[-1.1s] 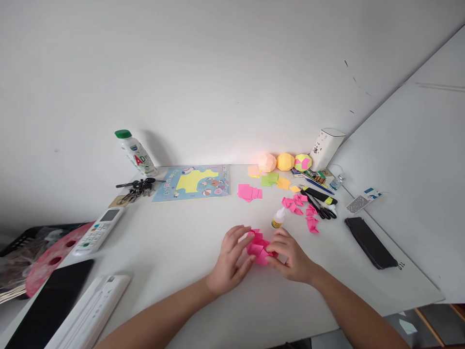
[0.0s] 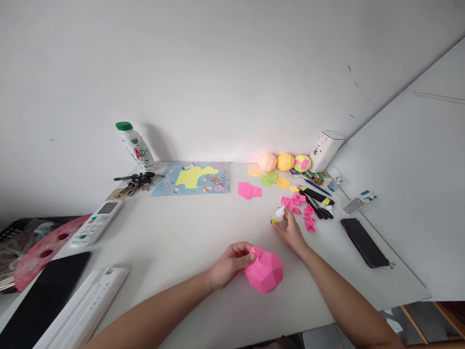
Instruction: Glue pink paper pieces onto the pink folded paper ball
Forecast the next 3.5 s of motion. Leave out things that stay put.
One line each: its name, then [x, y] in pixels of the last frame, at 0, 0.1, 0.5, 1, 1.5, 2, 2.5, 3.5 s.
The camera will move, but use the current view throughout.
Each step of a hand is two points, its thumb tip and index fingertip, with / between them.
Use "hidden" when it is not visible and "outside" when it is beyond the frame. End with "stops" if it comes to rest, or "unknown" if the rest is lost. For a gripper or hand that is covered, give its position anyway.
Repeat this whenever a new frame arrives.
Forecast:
small glue bottle with yellow label: [278, 216] [278, 216] [292, 214] [274, 230] [274, 232] stops
left hand: [256, 255]/[255, 261] [256, 257]/[256, 261] [253, 249]/[254, 257] [252, 246]/[254, 257] [253, 248]/[257, 258] [254, 250]/[256, 261] stops
right hand: [273, 223]/[279, 209] [272, 223]/[274, 210] [290, 218]/[293, 206] [266, 230]/[273, 219] [266, 233]/[272, 223] stops

